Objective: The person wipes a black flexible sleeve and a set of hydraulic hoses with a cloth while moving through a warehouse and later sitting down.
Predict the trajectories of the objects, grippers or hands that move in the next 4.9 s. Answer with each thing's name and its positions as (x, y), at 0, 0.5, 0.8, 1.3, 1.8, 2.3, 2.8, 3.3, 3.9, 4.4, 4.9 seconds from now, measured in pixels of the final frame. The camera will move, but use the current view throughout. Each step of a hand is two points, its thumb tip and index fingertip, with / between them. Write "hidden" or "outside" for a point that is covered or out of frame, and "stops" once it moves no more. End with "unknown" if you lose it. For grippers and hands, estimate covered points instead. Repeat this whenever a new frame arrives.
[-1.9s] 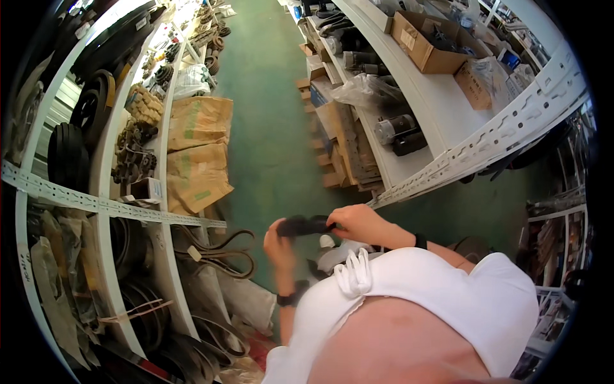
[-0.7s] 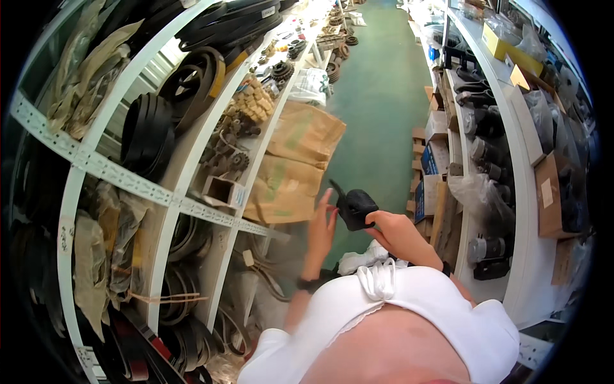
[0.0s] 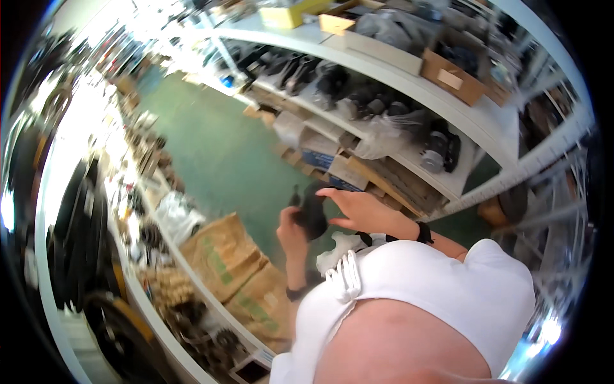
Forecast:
black cleaning cloth: (312, 211) (407, 136) (438, 120) (440, 129) (434, 122) (395, 95) (389, 92) (365, 84) (334, 70) (459, 142) (440, 128)
left hand: (295, 220)/(296, 209) (379, 148)/(385, 128) (414, 117)/(428, 105) (436, 122)/(448, 112) (429, 115)/(433, 110) (384, 82)/(387, 79) (387, 76)/(391, 74) (355, 69)/(359, 63) (323, 60)/(328, 52) (451, 150)/(458, 127) (427, 135)/(435, 128)
right hand: (334, 225)/(322, 193) (406, 170)/(442, 137) (438, 134)/(463, 120) (436, 135)/(447, 120) (436, 132)/(446, 121) (403, 109)/(411, 98) (395, 101)/(402, 87) (377, 89)/(379, 76) (343, 77)/(343, 63) (466, 154)/(471, 139) (452, 137)/(454, 119)

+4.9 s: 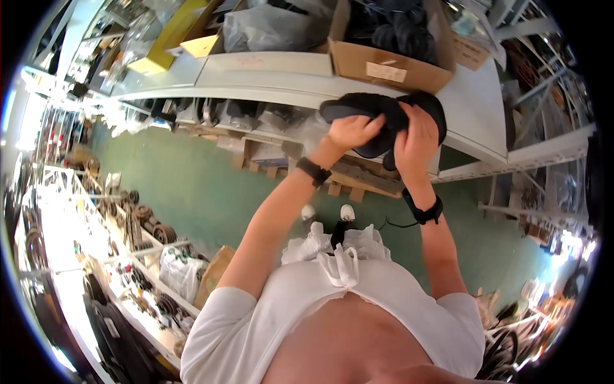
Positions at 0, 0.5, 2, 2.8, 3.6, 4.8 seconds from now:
black cleaning cloth: (389, 117) (290, 97) (171, 85) (140, 90) (160, 94) (161, 92)
left hand: (374, 126)/(382, 116) (286, 95)/(281, 83) (175, 80)/(168, 73) (145, 90)/(140, 84) (153, 80)/(154, 72) (149, 82)/(148, 72)
right hand: (408, 128)/(405, 105) (301, 100)/(293, 81) (168, 84)/(162, 74) (138, 97)/(134, 86) (163, 72)/(163, 56) (153, 66)/(169, 47)

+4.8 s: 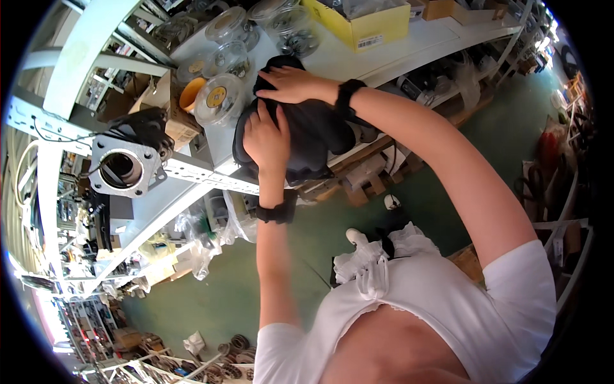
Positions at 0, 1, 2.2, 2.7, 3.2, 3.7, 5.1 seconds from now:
black cleaning cloth: (299, 125) (296, 119) (285, 197) (275, 309) (230, 341) (161, 247) (177, 203)
left hand: (280, 111)/(263, 102) (298, 114)/(279, 97) (296, 201)/(270, 195) (272, 306)/(275, 313) (229, 348)/(222, 332) (169, 255)/(150, 254) (177, 213)/(162, 202)
right hand: (258, 98)/(261, 72) (292, 110)/(285, 78) (316, 197)/(294, 191) (290, 304)/(262, 321) (246, 326)/(213, 329) (171, 243)/(149, 223) (178, 211)/(176, 204)

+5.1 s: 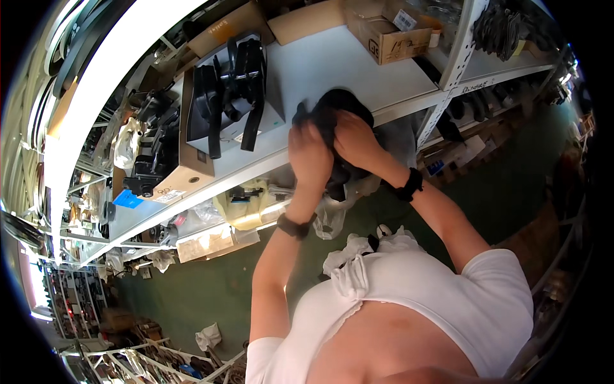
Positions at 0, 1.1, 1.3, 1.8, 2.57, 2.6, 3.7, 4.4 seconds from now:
black cleaning cloth: (331, 125) (343, 108) (337, 112) (332, 103) (324, 119) (321, 121) (386, 115) (464, 173)
left hand: (319, 141)/(308, 119) (320, 83)/(308, 69) (314, 84)/(301, 71) (318, 91)/(304, 83) (320, 136)/(303, 119) (316, 137)/(299, 120) (397, 110)/(398, 87) (459, 180)/(464, 173)
right hand: (332, 135)/(328, 127) (332, 83)/(332, 72) (326, 84)/(325, 69) (325, 89)/(323, 73) (331, 108)/(325, 93) (327, 112)/(322, 97) (416, 144)/(420, 142) (463, 216)/(479, 202)

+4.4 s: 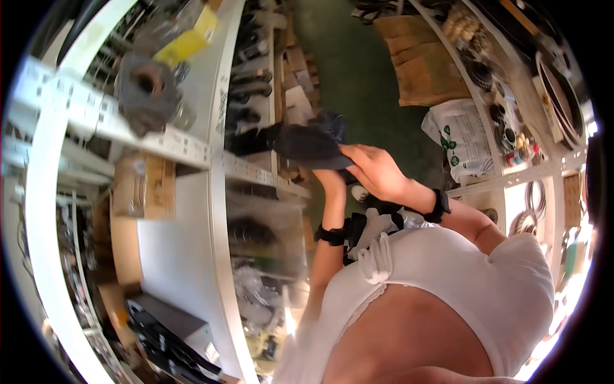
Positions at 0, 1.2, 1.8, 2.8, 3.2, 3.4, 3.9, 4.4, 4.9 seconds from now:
black cleaning cloth: (309, 146) (347, 33) (252, 15) (238, 11) outside outside outside outside outside
left hand: (317, 147)/(313, 135) (352, 52)/(350, 44) (241, 37)/(232, 30) (240, 15)/(243, 15) outside outside outside outside outside
right hand: (350, 171)/(341, 149) (367, 39)/(361, 17) (255, 18)/outside (240, 11)/(234, 12) outside outside outside outside outside

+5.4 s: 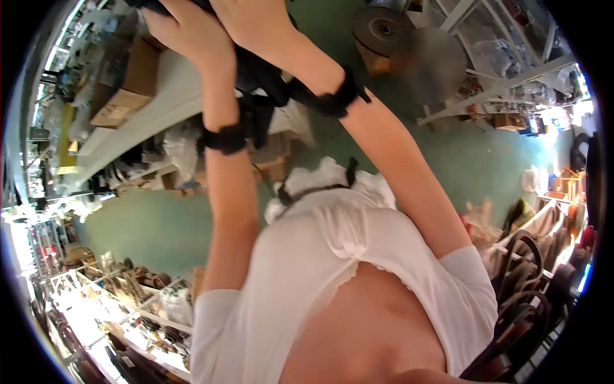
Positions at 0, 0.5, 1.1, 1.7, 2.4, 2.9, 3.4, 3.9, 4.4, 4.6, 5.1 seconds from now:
black cleaning cloth: (245, 58) (217, 13) (213, 16) (219, 17) (262, 9) (224, 36) (198, 64) (181, 121) (196, 146) (217, 147) (270, 108)
left hand: outside (192, 18)/(200, 11) (187, 21)/(202, 13) (201, 23)/(207, 17) (246, 11)/(244, 4) (208, 40)/(213, 32) (172, 79)/(182, 69) (175, 97)/(176, 90) (179, 125)/(174, 119) (190, 148)/(179, 140) (255, 105)/(226, 89)
right hand: outside (223, 11)/(241, 3) (212, 11)/(226, 11) (228, 13)/(226, 6) (278, 0)/(273, 8) (235, 29)/(234, 21) (210, 58)/(221, 44) (197, 118)/(197, 88) (218, 134)/(192, 112) (231, 127)/(207, 109) (267, 82)/(253, 77)

